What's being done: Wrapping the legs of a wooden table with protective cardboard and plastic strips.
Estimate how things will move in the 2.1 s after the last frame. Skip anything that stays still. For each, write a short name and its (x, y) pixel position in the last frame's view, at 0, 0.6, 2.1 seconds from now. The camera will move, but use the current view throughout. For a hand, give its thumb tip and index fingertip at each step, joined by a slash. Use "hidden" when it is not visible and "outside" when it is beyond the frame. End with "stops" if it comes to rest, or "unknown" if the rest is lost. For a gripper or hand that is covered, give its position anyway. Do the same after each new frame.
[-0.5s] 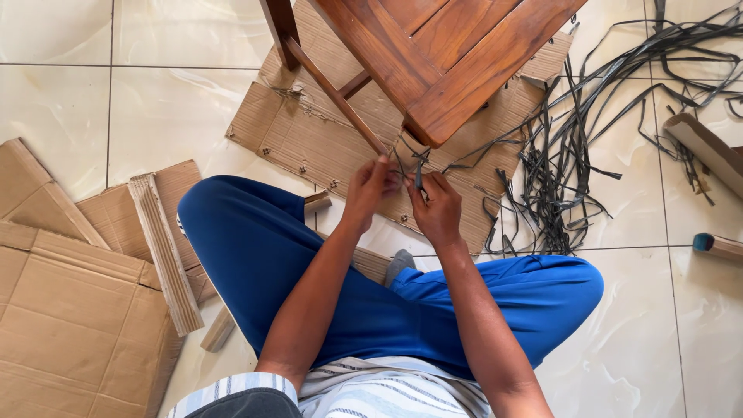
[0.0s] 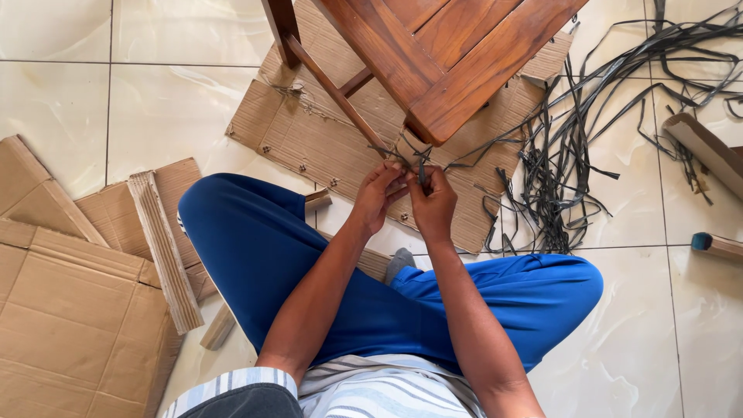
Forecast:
left hand: (398, 167)/(402, 169) (401, 184)/(400, 179) (383, 186)/(389, 184)

